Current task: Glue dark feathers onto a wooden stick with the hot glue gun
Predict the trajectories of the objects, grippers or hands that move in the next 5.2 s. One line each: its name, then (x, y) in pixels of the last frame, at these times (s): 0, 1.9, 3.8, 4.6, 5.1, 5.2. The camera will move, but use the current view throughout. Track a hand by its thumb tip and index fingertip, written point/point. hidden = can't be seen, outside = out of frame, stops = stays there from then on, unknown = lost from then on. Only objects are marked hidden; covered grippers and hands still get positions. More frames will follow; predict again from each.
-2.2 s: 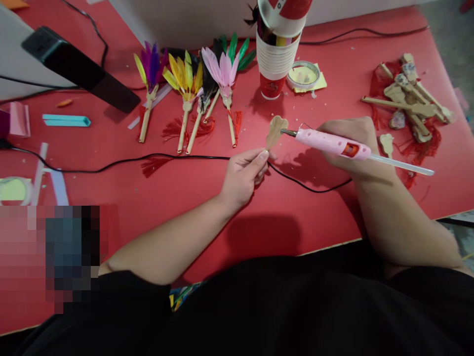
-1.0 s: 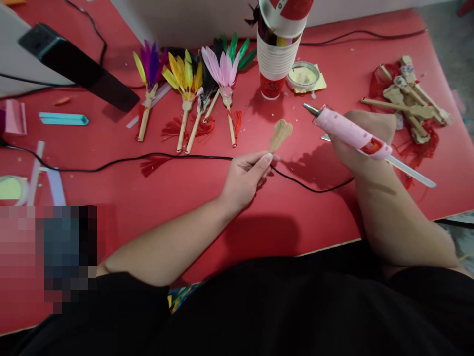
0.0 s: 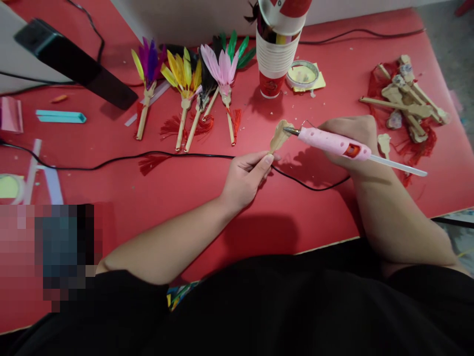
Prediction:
pink hot glue gun: (335, 143) (346, 144) (343, 138) (346, 135) (343, 125) (352, 121)
wooden stick with red tassel: (271, 152) (275, 158) (275, 165) (275, 163) (277, 165) (274, 162)
left hand: (279, 154)/(280, 163) (285, 160)/(288, 163) (275, 167)/(275, 174) (277, 165)/(276, 170) stops
right hand: (318, 147)/(317, 147) (316, 146)/(319, 149) (313, 159)/(325, 148) (318, 159)/(330, 149) (316, 143)/(325, 138) (318, 140)/(329, 137)

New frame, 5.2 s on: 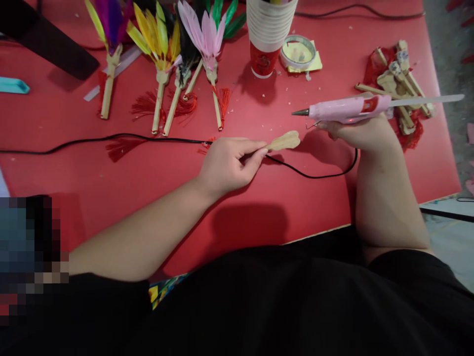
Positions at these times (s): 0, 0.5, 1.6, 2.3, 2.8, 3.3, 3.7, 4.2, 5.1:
pink hot glue gun: (348, 108) (354, 86) (275, 112) (297, 139) (298, 147) (302, 156) (302, 153) (301, 150) (293, 147)
wooden stick with red tassel: (266, 148) (255, 135) (258, 122) stops
small metal blade: hidden (322, 123) hidden (320, 116) (326, 106) (329, 111) (333, 115) (324, 111) (322, 110)
left hand: (268, 153)/(270, 157) (253, 138)/(257, 130) (280, 112)/(280, 116) (290, 161)/(281, 151) (289, 167)/(287, 153) (287, 174)/(289, 157) (287, 173)/(289, 159) (297, 174)/(293, 164) (299, 178)/(279, 164)
right hand: (312, 128)/(324, 125) (322, 102)/(324, 103) (286, 151)/(286, 125) (319, 121)/(330, 118) (317, 114)/(332, 103) unknown

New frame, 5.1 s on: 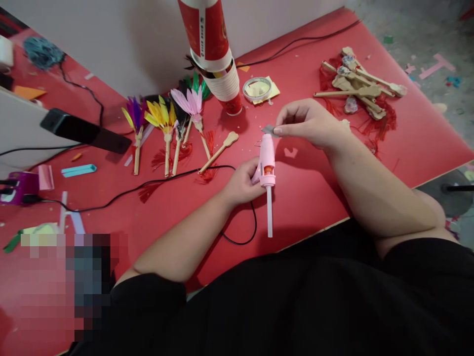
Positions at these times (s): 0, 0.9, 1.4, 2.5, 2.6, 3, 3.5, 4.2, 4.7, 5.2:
pink hot glue gun: (267, 160) (237, 152) (232, 149) (265, 154) (265, 154) (271, 154) (254, 137) (281, 81) (265, 122) (268, 132)
wooden stick with red tassel: (219, 152) (219, 152) (219, 152) (219, 152) (219, 152) (219, 152) (219, 152) (218, 150) (196, 144) (185, 147)
small metal blade: (269, 130) (263, 127) (271, 111) (289, 108) (289, 108) (273, 91) stops
left hand: (277, 185)/(261, 177) (248, 166)/(244, 172) (237, 157)/(241, 167) (270, 173)/(264, 169) (271, 174)/(264, 170) (275, 174)/(269, 170) (269, 157)/(258, 137) (224, 147)/(224, 148) (228, 141)/(237, 151) (229, 142)/(242, 152)
right hand: (265, 137)/(280, 127) (256, 138)/(272, 127) (263, 123)/(280, 118) (288, 111)/(295, 111) (286, 109)/(295, 109) (268, 95)/(271, 88) (242, 168)/(253, 158) (262, 85)/(274, 104) (245, 134)/(260, 139) (246, 143)/(262, 144)

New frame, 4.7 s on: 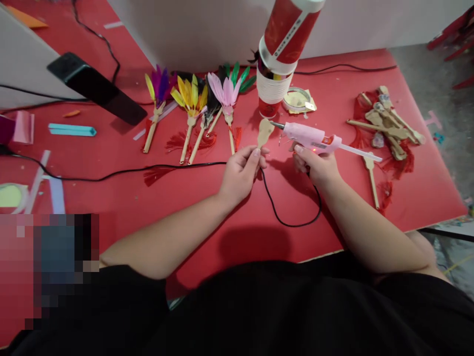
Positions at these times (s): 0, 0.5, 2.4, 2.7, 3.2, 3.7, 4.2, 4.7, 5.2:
pink hot glue gun: (310, 137) (302, 146) hidden (309, 144) (310, 143) (329, 138) (312, 143) (309, 143) (324, 137)
left hand: (266, 145)/(267, 156) (270, 148)/(272, 159) (268, 150)/(269, 156) (272, 151)/(268, 168) (270, 151)/(271, 164) (271, 153)/(271, 169) (271, 152)/(270, 167) (269, 150)/(266, 169) (268, 148)/(269, 160)
right hand: (292, 145)/(293, 151) (278, 151)/(290, 154) unknown

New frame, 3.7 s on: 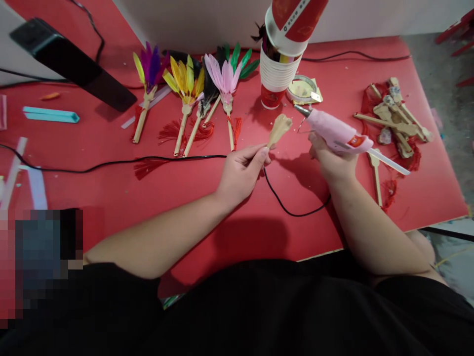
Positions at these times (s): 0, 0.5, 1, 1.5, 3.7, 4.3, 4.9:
pink hot glue gun: (338, 133) (318, 138) (315, 137) (331, 132) hidden (311, 137) (329, 124)
wooden stick with red tassel: (268, 146) (267, 147) (267, 148) (266, 145) (250, 136) (244, 134) (247, 135)
left hand: (275, 147)/(273, 164) (275, 146)/(272, 162) (273, 144)/(268, 165) (272, 142)/(271, 155) (264, 139)/(252, 150) (271, 138)/(260, 143) (267, 145)/(258, 149)
right hand: (302, 134)/(313, 143) (288, 140)/(305, 147) (288, 139)/(303, 146) (300, 133)/(313, 141) unknown

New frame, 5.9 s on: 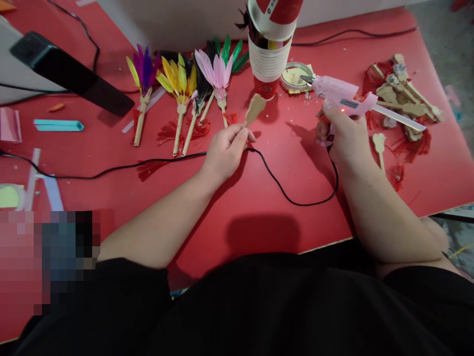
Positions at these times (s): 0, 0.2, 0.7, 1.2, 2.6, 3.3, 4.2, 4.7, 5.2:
pink hot glue gun: (343, 97) (340, 98) (337, 103) (331, 108) (309, 125) (321, 121) (322, 116) stops
wooden stick with red tassel: (248, 130) (250, 130) (253, 133) (253, 133) (259, 137) (259, 137) (261, 140) stops
right hand: (319, 96)/(321, 116) (317, 97)/(318, 117) (313, 110)/(318, 125) (305, 119)/(315, 132) (284, 133)/(295, 126) (290, 130)/(306, 136) (292, 128)/(312, 138) stops

